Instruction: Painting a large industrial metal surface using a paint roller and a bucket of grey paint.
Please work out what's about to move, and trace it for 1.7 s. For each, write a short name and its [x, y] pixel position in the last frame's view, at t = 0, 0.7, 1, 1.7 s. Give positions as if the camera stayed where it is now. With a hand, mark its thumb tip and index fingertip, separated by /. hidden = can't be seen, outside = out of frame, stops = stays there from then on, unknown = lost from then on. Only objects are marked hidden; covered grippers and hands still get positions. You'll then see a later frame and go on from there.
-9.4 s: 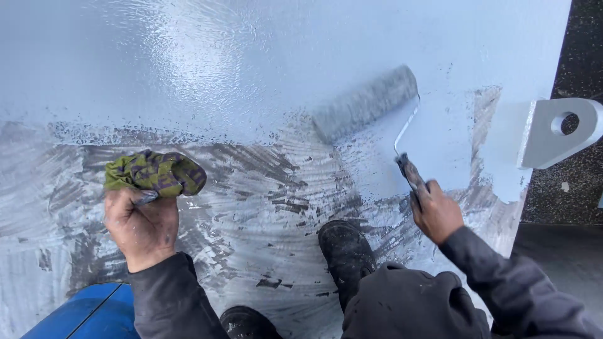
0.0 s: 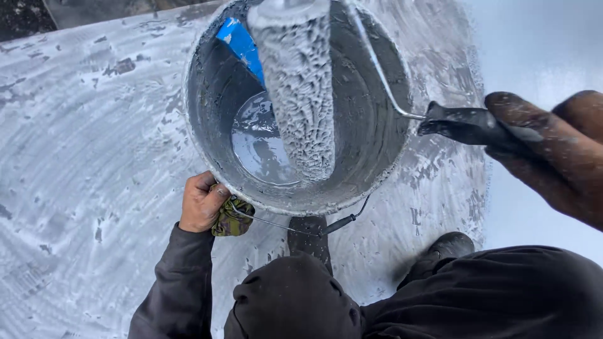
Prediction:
paint roller with black handle: [311, 89] [248, 108] [242, 127] [258, 137]
green camouflage rag: [232, 217] [229, 227] [232, 227] [230, 238]
grey paint bucket: [298, 105] [307, 116] [304, 115] [295, 131]
left hand: [229, 182]/[236, 177] [226, 197]/[236, 193] [225, 196]/[236, 191] [222, 202]/[231, 199]
right hand: [487, 144]/[468, 119] [276, 128]/[282, 131] [271, 160]/[272, 160] [277, 167]/[279, 167]

